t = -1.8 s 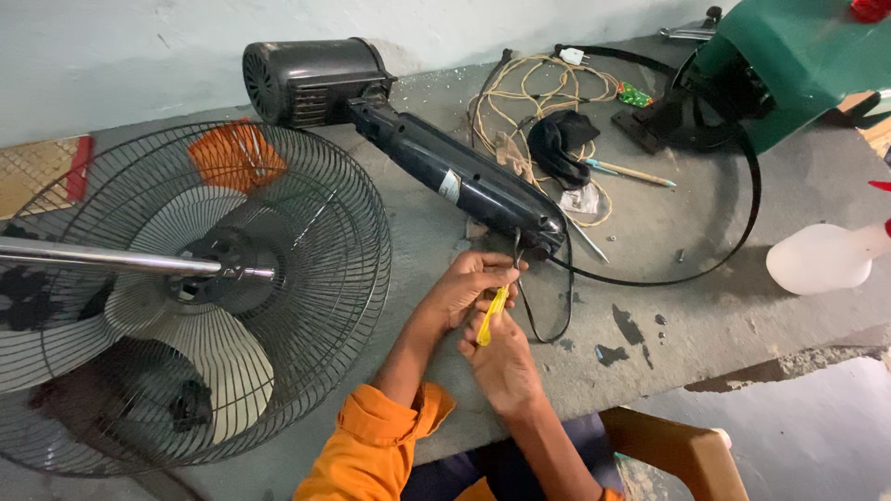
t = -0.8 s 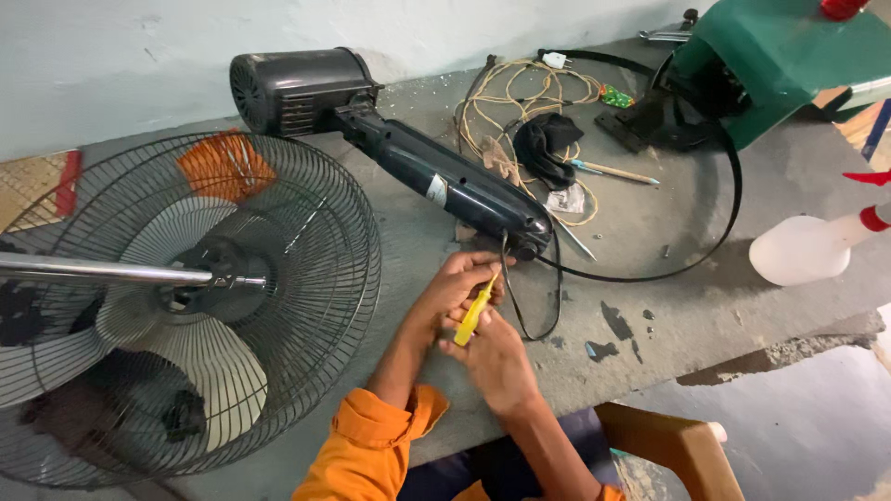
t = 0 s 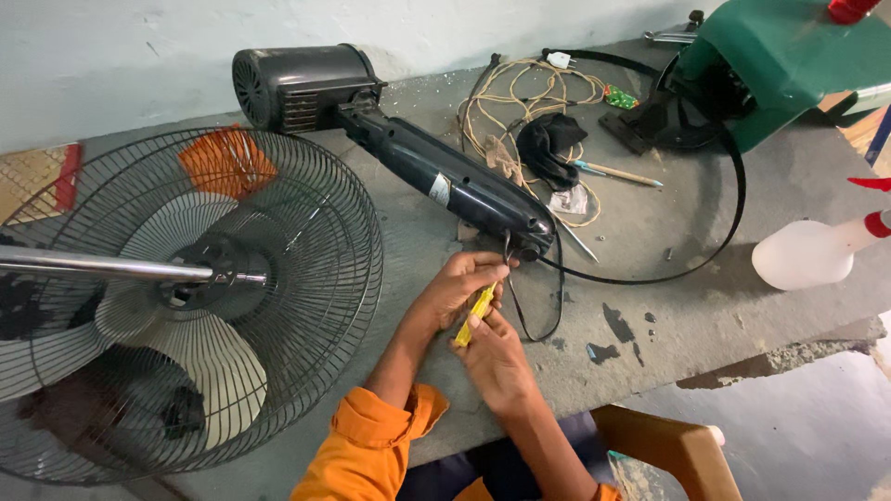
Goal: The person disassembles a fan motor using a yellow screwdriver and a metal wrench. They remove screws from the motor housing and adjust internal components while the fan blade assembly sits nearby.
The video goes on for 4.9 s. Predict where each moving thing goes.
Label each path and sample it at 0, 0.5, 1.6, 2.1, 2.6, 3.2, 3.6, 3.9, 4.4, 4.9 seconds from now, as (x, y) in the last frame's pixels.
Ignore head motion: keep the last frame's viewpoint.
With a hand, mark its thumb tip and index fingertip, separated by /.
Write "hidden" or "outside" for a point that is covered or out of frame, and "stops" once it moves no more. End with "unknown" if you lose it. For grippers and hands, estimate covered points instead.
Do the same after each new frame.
yellow screwdriver: (483, 301) (475, 295) (457, 326) (423, 268) (412, 265) (429, 270) (425, 279) stops
black fan motor with neck housing: (393, 143) (393, 143) (387, 145) (377, 140) (376, 140) (382, 159) stops
left hand: (501, 268)/(515, 266) (494, 263)/(510, 269) (411, 210)/(428, 201) (414, 209)/(424, 195) (415, 205)/(426, 194) (367, 194)/(416, 195) (342, 190)/(385, 190) (406, 211)/(419, 223) (449, 247)/(445, 259) (445, 235)/(448, 244)
right hand: (476, 316)/(467, 302) (474, 314)/(463, 297) (462, 324)/(444, 340) (426, 266)/(412, 283) (414, 264)/(401, 280) (427, 271)/(417, 286) (428, 275)/(415, 294) (426, 277)/(416, 295) (423, 277)/(410, 287) (418, 290)/(412, 275)

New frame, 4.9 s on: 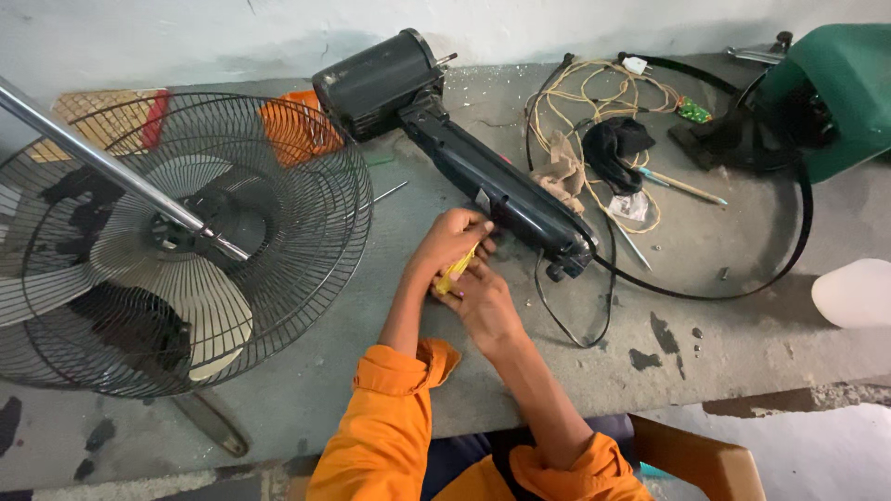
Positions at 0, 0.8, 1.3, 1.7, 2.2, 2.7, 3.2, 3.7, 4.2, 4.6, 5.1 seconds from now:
yellow screwdriver: (461, 262) (465, 262) (465, 259) (474, 264) (497, 248) (510, 235) (505, 232) (500, 237) (507, 248) (500, 250) (495, 251)
black fan motor with neck housing: (440, 139) (440, 139) (440, 139) (440, 139) (457, 133) (461, 130) (465, 117) (468, 129) (468, 138) stops
left hand: (488, 226)/(489, 235) (489, 240)/(484, 234) (484, 233)/(482, 234) (492, 241)/(488, 236) (506, 223)/(512, 218) (517, 237)/(525, 214) (507, 223)/(525, 202) (503, 227)/(523, 216) (518, 235)/(528, 226) (502, 227)/(523, 235) (508, 232)/(513, 247)
right hand: (455, 273)/(451, 258) (462, 266)/(458, 261) (461, 268)/(454, 258) (461, 262)/(460, 258) (481, 257)/(483, 250) (492, 255)/(508, 249) (490, 262)/(485, 252) (496, 266)/(498, 250) (495, 262)/(495, 246) (494, 264)/(487, 253) (487, 267)/(484, 265)

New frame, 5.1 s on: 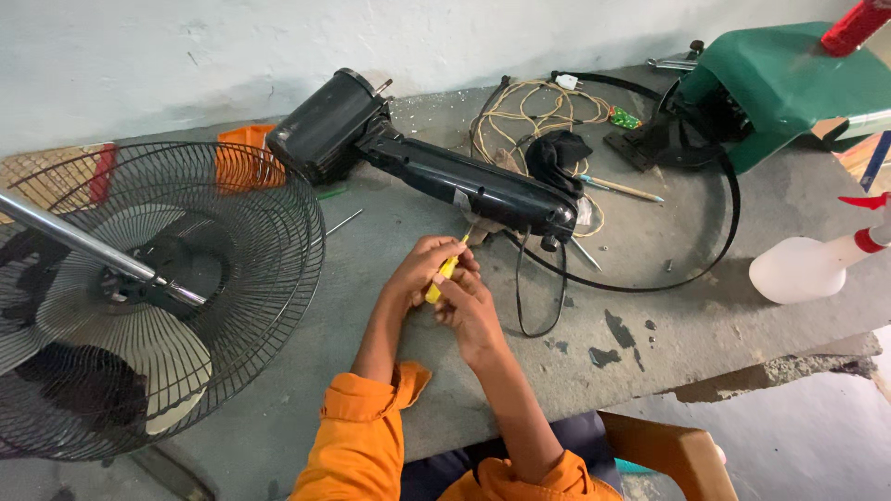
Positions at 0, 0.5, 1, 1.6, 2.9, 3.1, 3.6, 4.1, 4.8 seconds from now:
yellow screwdriver: (450, 263) (455, 259) (492, 241) (489, 278) (447, 277) (441, 278) (434, 278) (397, 234) (404, 235)
left hand: (461, 244)/(469, 257) (455, 240)/(469, 250) (436, 224)/(452, 226) (431, 220)/(445, 222) (429, 227)/(443, 218) (424, 222)/(433, 222) (407, 209)/(430, 226) (415, 211)/(402, 219) (403, 223)/(405, 211)
right hand: (442, 279)/(441, 278) (442, 283)/(447, 274) (472, 263)/(477, 279) (482, 293)/(470, 296) (462, 301)/(443, 307) (458, 301)/(439, 310) (449, 298)/(431, 309) (406, 245)/(390, 254) (407, 239)/(393, 246)

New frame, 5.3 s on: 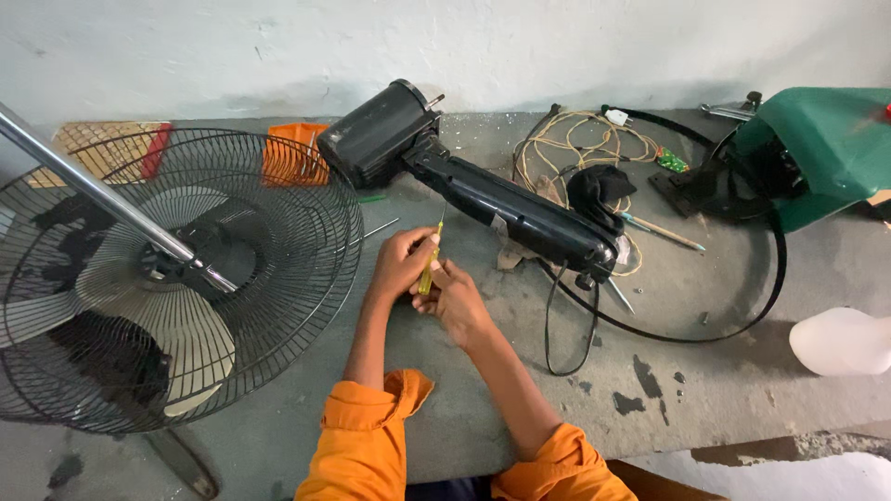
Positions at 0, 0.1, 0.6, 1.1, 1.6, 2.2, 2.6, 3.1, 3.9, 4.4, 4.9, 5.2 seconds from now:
yellow screwdriver: (432, 253) (432, 253) (424, 249) (425, 251) (412, 263) (413, 279) (430, 283) (467, 255) (477, 107) (481, 118) (459, 126) (471, 123)
left hand: (436, 236)/(437, 229) (436, 237)/(436, 228) (420, 226)/(428, 220) (420, 223)/(427, 218) (415, 223)/(417, 211) (397, 216)/(410, 213) (391, 216)/(404, 226) (424, 234)/(436, 226) (450, 255)/(463, 253) (454, 254)/(466, 249) stops
right hand: (434, 260)/(421, 267) (435, 261)/(421, 266) (428, 255)/(421, 253) (428, 253)/(429, 253) (418, 265)/(419, 263) (404, 313)/(424, 291) (432, 313)/(437, 288) (441, 285)/(460, 261) (482, 82)/(472, 103) (464, 113)/(467, 122) (449, 127)/(453, 116) (460, 118)/(468, 120)

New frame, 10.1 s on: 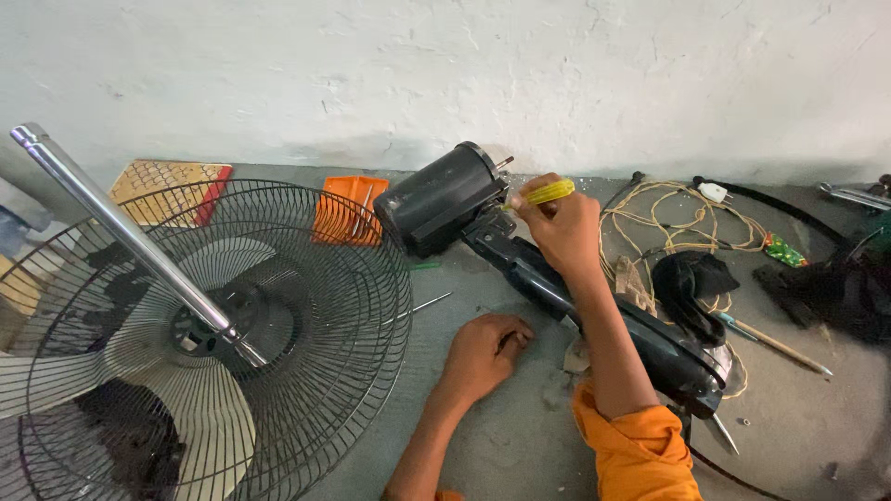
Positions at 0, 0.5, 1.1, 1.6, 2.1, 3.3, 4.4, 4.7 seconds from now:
yellow screwdriver: (537, 196) (520, 204) (521, 205) (523, 201) (512, 212) (484, 313) stops
thin metal screwdriver bit: (418, 308) (418, 308) (418, 308) (418, 308) (418, 308) (460, 299) (481, 274) (512, 210)
left hand: (517, 338)/(528, 333) (515, 336)/(525, 330) (517, 338)/(528, 329) (517, 337)/(528, 330) (502, 324)/(503, 306) (454, 298)/(438, 285) (465, 293)/(468, 282) (517, 312)/(515, 279)
right hand: (514, 200)/(526, 194) (501, 207)/(515, 202) (512, 201)/(525, 198) (514, 202)/(525, 198) (504, 212)/(520, 207) (479, 306)/(483, 291) (480, 272)/(471, 265) (517, 210)/(503, 198)

